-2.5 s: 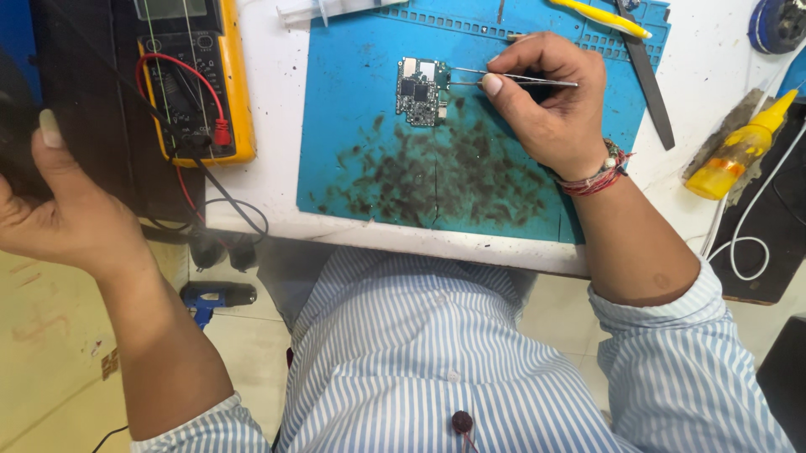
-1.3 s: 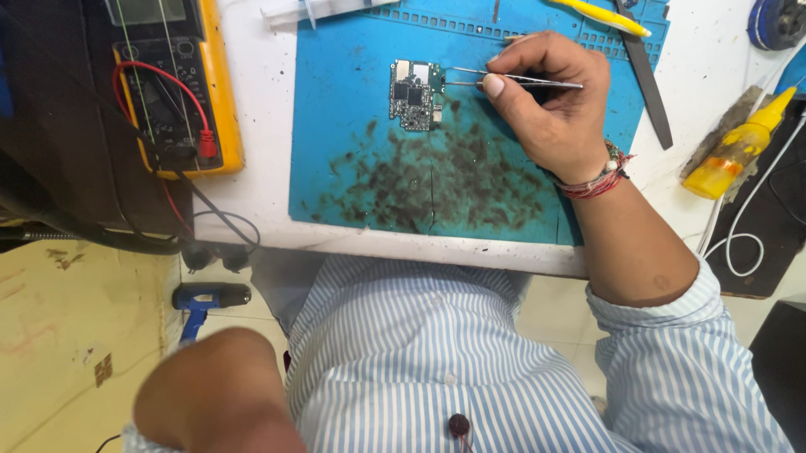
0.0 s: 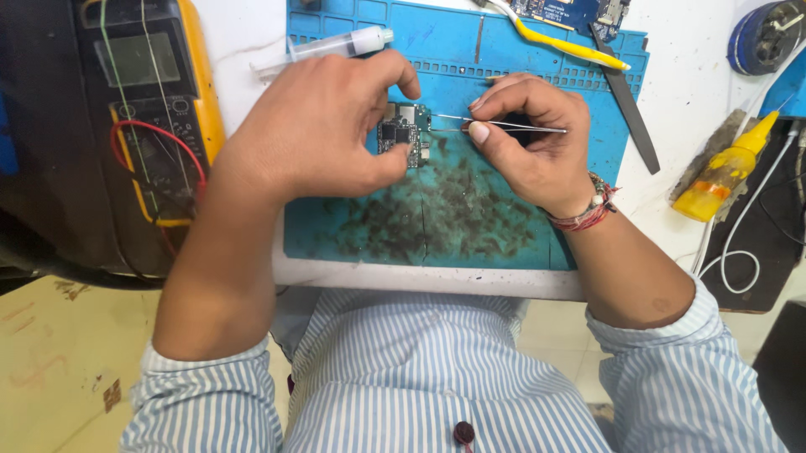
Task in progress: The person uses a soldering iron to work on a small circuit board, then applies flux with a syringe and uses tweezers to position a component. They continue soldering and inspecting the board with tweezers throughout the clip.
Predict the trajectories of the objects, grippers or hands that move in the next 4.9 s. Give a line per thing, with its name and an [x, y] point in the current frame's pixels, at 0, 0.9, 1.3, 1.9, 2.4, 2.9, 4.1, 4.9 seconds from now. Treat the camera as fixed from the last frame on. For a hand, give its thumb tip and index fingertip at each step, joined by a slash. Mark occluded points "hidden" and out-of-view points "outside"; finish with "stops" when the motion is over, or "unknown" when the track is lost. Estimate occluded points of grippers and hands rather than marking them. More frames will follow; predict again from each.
metal tweezers: [501, 125] [496, 136] [493, 136] stops
left hand: [399, 149]/[402, 90] [389, 172]/[386, 101] stops
right hand: [477, 130]/[484, 118] [470, 138]/[476, 129] [465, 138]/[472, 128] stops

